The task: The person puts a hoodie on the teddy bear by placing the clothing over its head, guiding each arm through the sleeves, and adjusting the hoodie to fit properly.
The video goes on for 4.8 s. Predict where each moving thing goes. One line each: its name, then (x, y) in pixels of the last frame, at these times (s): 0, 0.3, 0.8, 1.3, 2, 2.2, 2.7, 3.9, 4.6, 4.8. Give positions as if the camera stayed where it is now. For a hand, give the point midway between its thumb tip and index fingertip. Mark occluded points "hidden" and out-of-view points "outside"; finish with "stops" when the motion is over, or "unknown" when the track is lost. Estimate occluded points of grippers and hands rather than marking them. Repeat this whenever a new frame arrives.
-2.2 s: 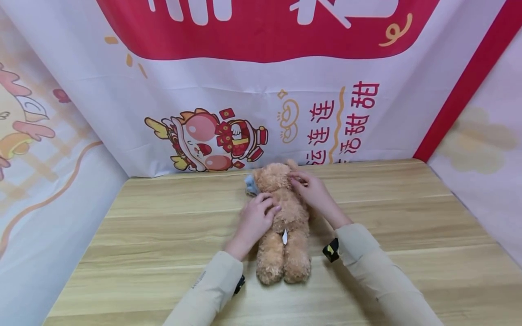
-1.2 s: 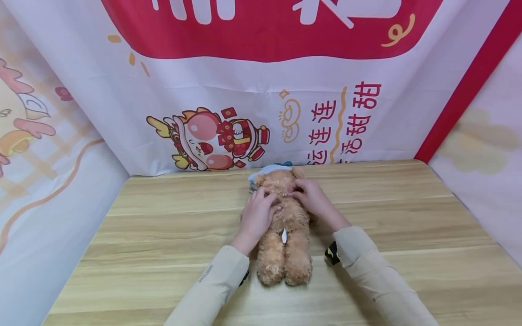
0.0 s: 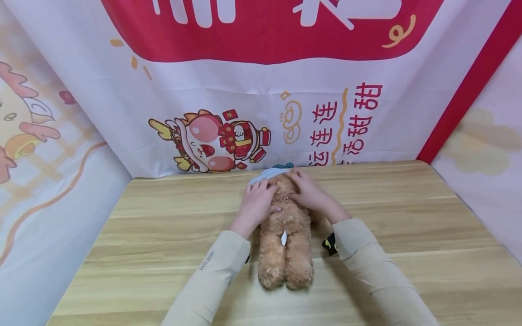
small light blue hoodie: (270, 174) (271, 175) (277, 178) (280, 180) (282, 181) (282, 182) (283, 183) (288, 181) stops
right hand: (282, 182) (284, 184) (288, 192) (289, 197) (289, 191) (287, 187) (290, 186) (296, 192) stops

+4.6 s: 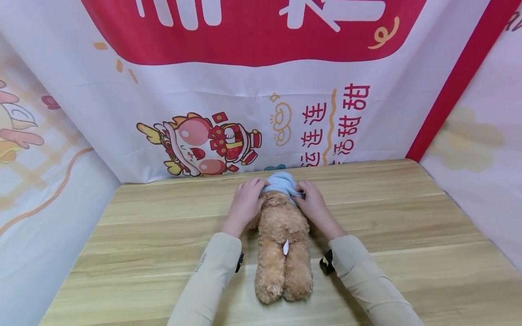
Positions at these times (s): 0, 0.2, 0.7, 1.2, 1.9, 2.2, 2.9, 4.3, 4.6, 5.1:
small light blue hoodie: (281, 183) (280, 184) (277, 186) (278, 186) (273, 191) (274, 192) (274, 193) (276, 199) (276, 201) (275, 206)
left hand: (264, 189) (262, 192) (259, 195) (265, 192) (259, 197) (257, 195) (261, 199) (265, 198) (265, 200) (262, 201)
right hand: (291, 196) (288, 194) (285, 195) (286, 193) (276, 201) (277, 199) (277, 202) (278, 197) (278, 200) (280, 208)

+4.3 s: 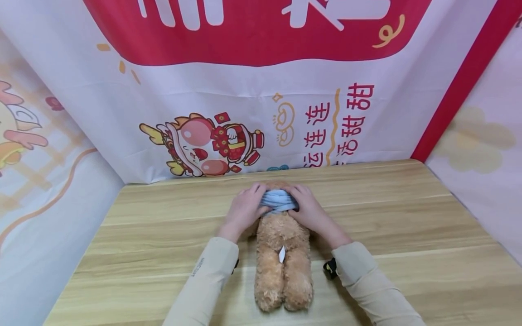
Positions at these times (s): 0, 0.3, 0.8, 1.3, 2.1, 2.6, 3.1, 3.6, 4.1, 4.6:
brown teddy bear: (282, 234) (282, 234) (283, 234) (284, 233) (285, 226) (283, 224) (285, 220) (289, 217) (289, 216) (285, 221)
small light blue hoodie: (278, 200) (278, 202) (278, 207) (281, 202) (288, 196) (284, 192) (283, 185) (285, 186) (284, 188) (285, 193)
left hand: (268, 199) (268, 201) (264, 202) (271, 198) (270, 197) (266, 194) (277, 202) (283, 211) (283, 206) (280, 217)
right hand: (281, 198) (280, 201) (283, 209) (269, 185) (285, 174) (293, 191) (291, 192) (299, 191) (296, 201) (297, 215)

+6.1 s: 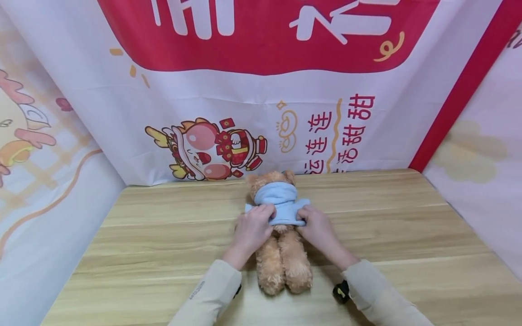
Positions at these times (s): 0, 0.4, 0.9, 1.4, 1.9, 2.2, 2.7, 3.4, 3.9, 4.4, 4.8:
brown teddy bear: (284, 231) (284, 221) (281, 221) (282, 220) (277, 217) (275, 216) (275, 214) (278, 221) (278, 218) (278, 216) (281, 215)
small light blue hoodie: (279, 204) (281, 196) (279, 194) (278, 195) (275, 193) (274, 190) (272, 188) (274, 192) (274, 191) (276, 189) (281, 188)
left hand: (266, 218) (279, 218) (263, 213) (263, 215) (255, 214) (258, 211) (263, 206) (263, 207) (265, 206) (266, 206) (258, 203)
right hand: (297, 226) (289, 215) (282, 214) (283, 216) (280, 211) (286, 208) (290, 209) (293, 216) (286, 206) (275, 201) (280, 208)

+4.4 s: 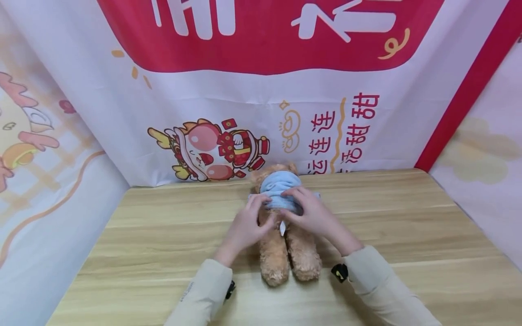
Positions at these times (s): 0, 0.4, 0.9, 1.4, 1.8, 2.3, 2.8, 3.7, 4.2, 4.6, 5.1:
small light blue hoodie: (279, 190) (284, 189) (285, 191) (284, 196) (283, 193) (281, 191) (280, 190) (283, 205) (286, 204) (287, 203) (282, 203)
left hand: (269, 207) (261, 204) (270, 209) (273, 216) (272, 214) (267, 205) (266, 203) (261, 210) (257, 214) (253, 224) (269, 216)
right hand: (278, 202) (283, 209) (286, 210) (284, 212) (285, 211) (284, 208) (280, 208) (274, 178) (294, 181) (298, 180) (283, 181)

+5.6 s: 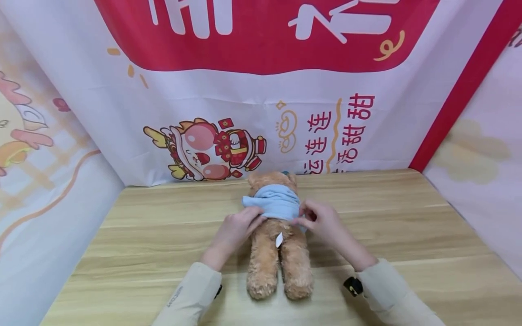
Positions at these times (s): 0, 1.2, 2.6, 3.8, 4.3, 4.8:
brown teddy bear: (278, 226) (271, 224) (271, 234) (272, 230) (267, 227) (268, 228)
left hand: (261, 216) (260, 216) (256, 219) (257, 220) (249, 220) (248, 216)
right hand: (290, 219) (276, 218) (277, 231) (283, 197) (282, 199) (287, 212)

